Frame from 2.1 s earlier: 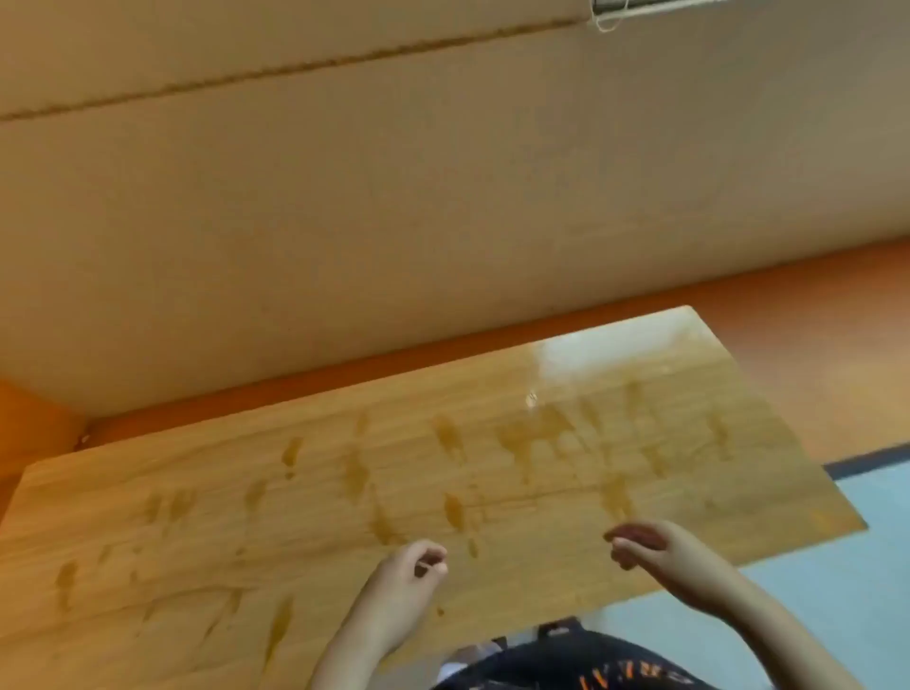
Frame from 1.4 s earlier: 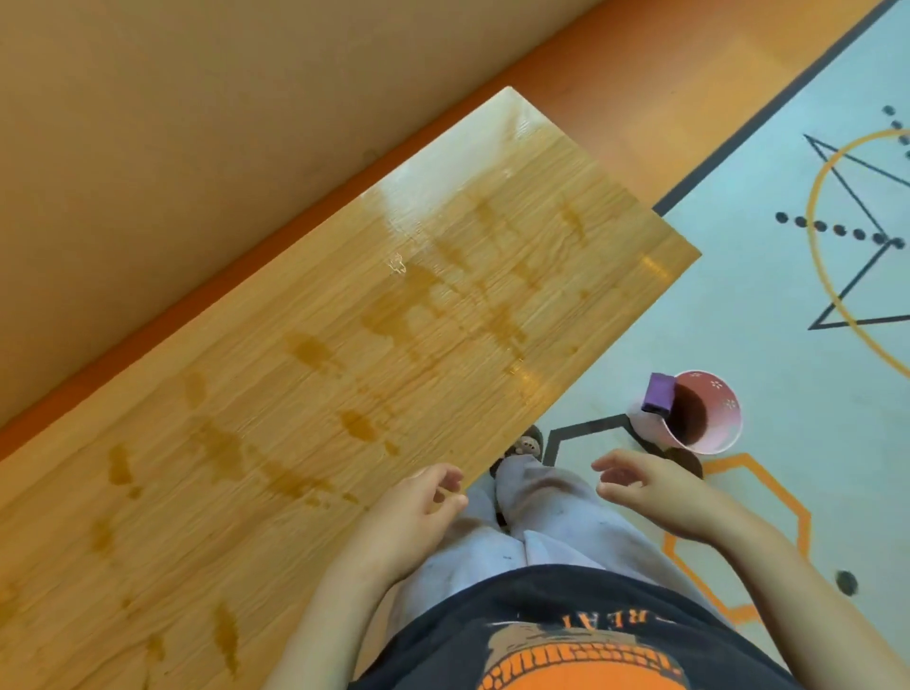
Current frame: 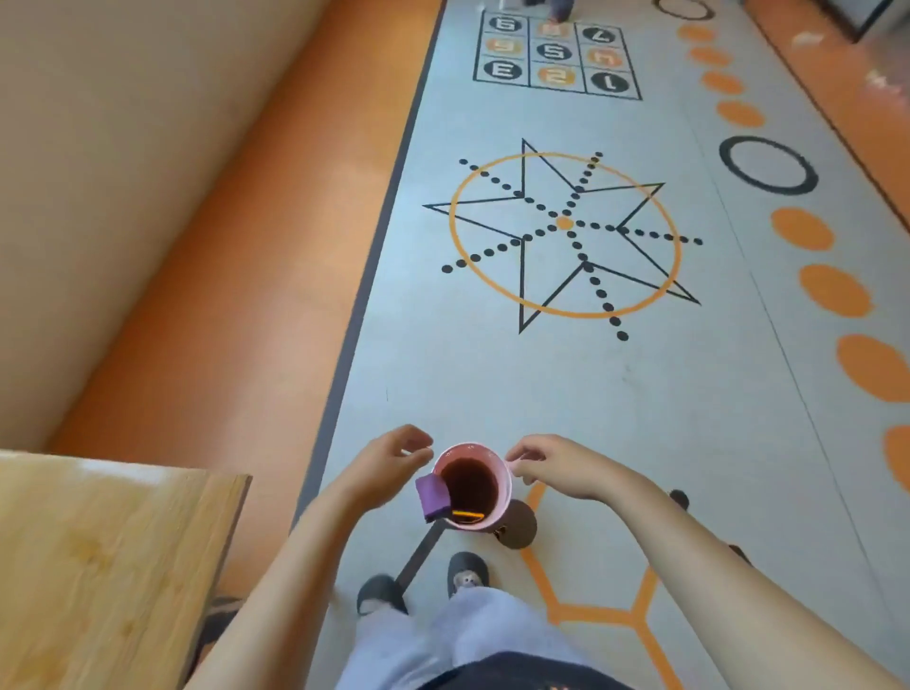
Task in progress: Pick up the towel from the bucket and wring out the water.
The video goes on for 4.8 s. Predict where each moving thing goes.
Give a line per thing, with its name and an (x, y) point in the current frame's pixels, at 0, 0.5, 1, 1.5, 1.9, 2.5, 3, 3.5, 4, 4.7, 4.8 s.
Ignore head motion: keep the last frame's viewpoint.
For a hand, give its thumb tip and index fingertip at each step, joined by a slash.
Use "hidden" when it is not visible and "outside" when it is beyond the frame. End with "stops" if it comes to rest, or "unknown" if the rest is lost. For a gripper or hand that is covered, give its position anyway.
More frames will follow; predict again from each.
purple and black towel: (434, 497) (434, 497) (433, 498) (433, 480) (455, 438) (452, 437) (421, 454) (430, 445) (404, 454) outside outside
left hand: (429, 449)/(431, 444) (430, 467)/(431, 466) (428, 504)/(414, 497) (420, 486)/(422, 483) (431, 434)/(427, 425) (432, 459)/(432, 418) (401, 463)/(392, 460) (419, 442)/(403, 457) (436, 463)/(407, 442) outside outside
right hand: (509, 468)/(506, 466) (483, 488)/(479, 485) (443, 495)/(447, 490) (447, 476)/(447, 470) (479, 436)/(483, 421) (476, 454)/(472, 421) (444, 448)/(448, 449) (428, 442)/(449, 434) (455, 491)/(415, 460) (263, 592)/(254, 584) (211, 662)/(198, 656)

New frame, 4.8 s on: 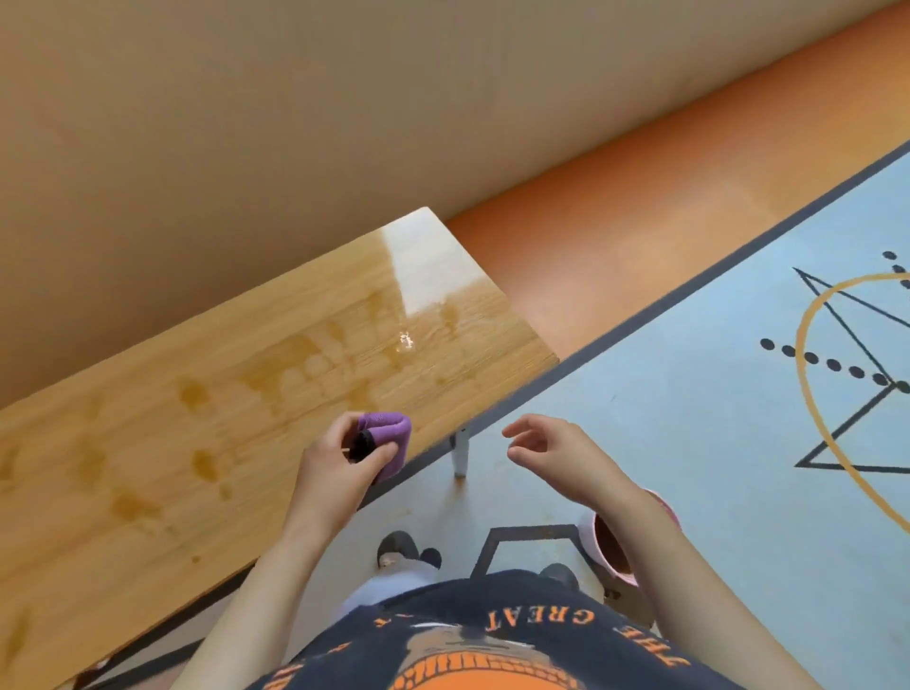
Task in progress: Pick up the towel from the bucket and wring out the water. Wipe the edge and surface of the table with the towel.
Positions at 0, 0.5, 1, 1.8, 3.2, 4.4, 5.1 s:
purple and black towel: (381, 441) (143, 513) (66, 596) outside outside outside outside
left hand: (392, 447)/(389, 426) (156, 516)/(142, 504) (73, 576)/(64, 577) outside outside outside outside
right hand: (511, 447)/(501, 436) (287, 453)/(284, 450) (186, 477)/(177, 485) outside outside outside outside

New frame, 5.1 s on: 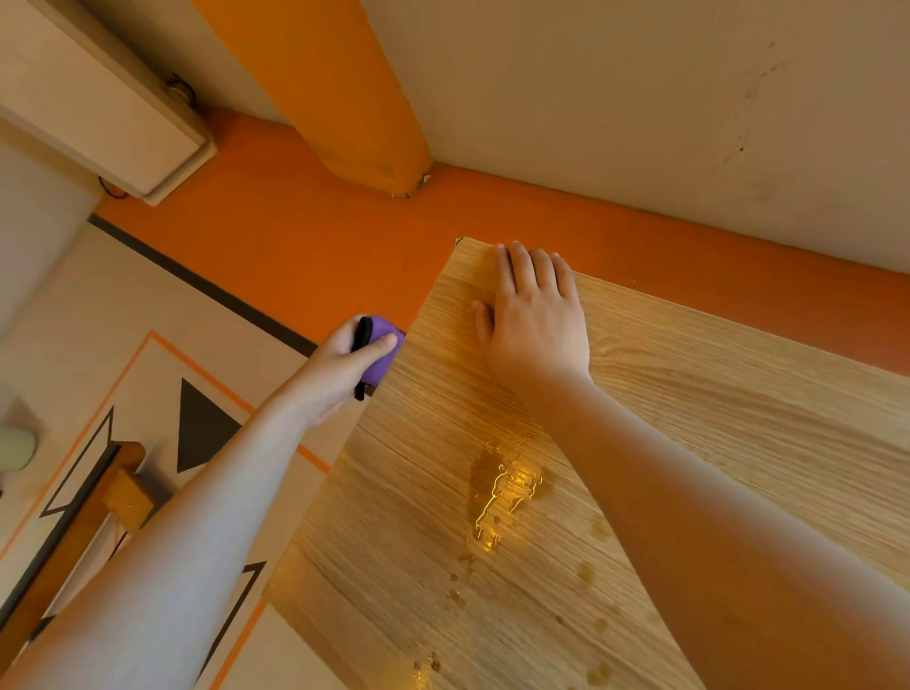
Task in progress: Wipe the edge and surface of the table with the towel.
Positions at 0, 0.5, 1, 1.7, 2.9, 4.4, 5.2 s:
purple and black towel: (378, 351) (371, 367) (372, 361) (327, 437) (252, 582) (267, 632) (269, 627)
left hand: (396, 337)/(398, 329) (386, 350)/(391, 350) (387, 346)/(387, 339) (345, 425)/(348, 414) (268, 562)/(268, 560) (267, 604)/(259, 600) (269, 598)/(270, 591)
right hand: (481, 295)/(508, 244) (482, 297)/(510, 248) (481, 297)/(507, 245) (480, 298)/(507, 246) (480, 299)/(506, 245) (308, 560)/(298, 503) (317, 559)/(304, 503)

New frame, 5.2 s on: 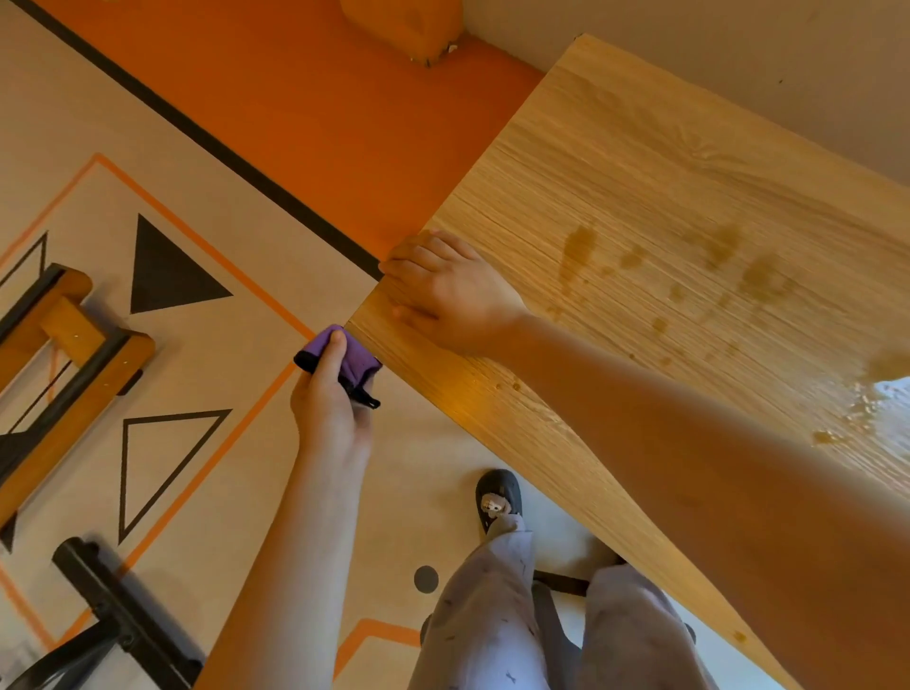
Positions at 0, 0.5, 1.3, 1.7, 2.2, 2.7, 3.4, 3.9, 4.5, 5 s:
purple and black towel: (341, 363) (467, 462) (461, 455) (568, 546) (574, 552) (593, 564) (607, 576) outside outside outside
left hand: (346, 336)/(341, 335) (468, 439)/(466, 435) (467, 436)/(459, 429) (576, 531)/(559, 503) (581, 534)/(571, 516) (602, 554)/(591, 542) (592, 552)/(609, 470) (589, 573)/(598, 469) (653, 610)/(633, 486) outside
right hand: (398, 307)/(387, 259) (554, 318)/(518, 295) (578, 466)/(545, 440) (577, 471)/(540, 443) (597, 485)/(551, 452) (705, 660)/(694, 647) (611, 577)/(599, 562) outside outside outside

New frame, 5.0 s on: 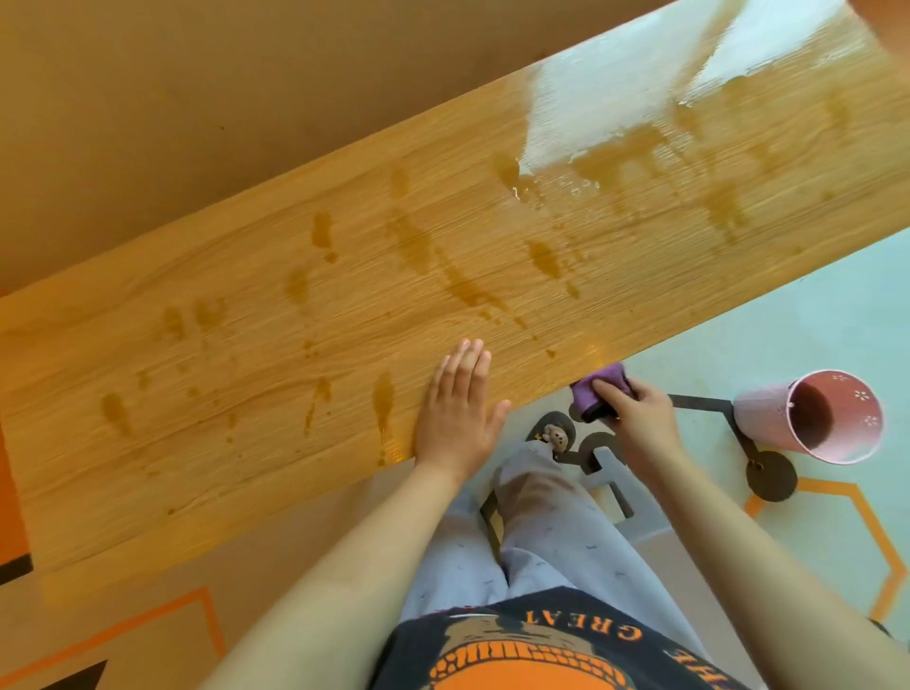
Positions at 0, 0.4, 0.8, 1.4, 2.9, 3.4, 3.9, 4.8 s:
purple and black towel: (601, 393) (599, 394) (750, 322) (731, 330) (866, 269) (855, 274) outside outside
left hand: (504, 401)/(479, 356) (506, 395)/(478, 359) (509, 392)/(478, 357) (687, 304)/(670, 266) (687, 303)/(668, 270) (689, 299)/(669, 268) (710, 283)/(668, 269) (728, 273)/(670, 274)
right hand: (594, 383)/(591, 380) (589, 385)/(594, 385) (740, 312)/(744, 305) (718, 321)/(723, 314) (851, 259)/(869, 250) (840, 263)/(854, 256) outside outside

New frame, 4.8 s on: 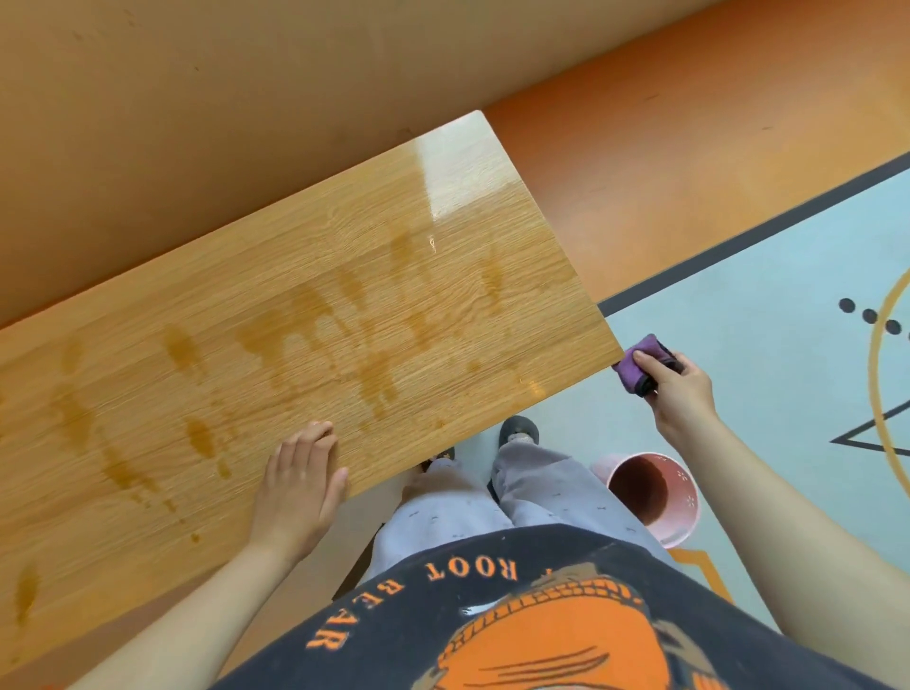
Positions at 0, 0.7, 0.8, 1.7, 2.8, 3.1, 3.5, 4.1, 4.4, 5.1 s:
purple and black towel: (644, 364) (639, 340) (637, 337) (626, 319) (500, 114) (488, 67) (468, 75) (377, 133) (368, 135) (395, 126)
left hand: (348, 461)/(328, 445) (473, 235)/(455, 204) (469, 224)/(454, 200) (468, 227)/(454, 205) (467, 225)/(455, 207) (471, 227)/(456, 210) (373, 173)/(363, 164) (340, 183)/(327, 185) stops
right hand: (634, 356)/(643, 347) (629, 333)/(619, 328) (623, 331)/(616, 329) (611, 319)/(610, 318) (485, 112)/(483, 109) (477, 58)/(483, 53) (464, 80)/(461, 79) (368, 147)/(374, 147) (361, 151)/(368, 149) (391, 145)/(399, 142)

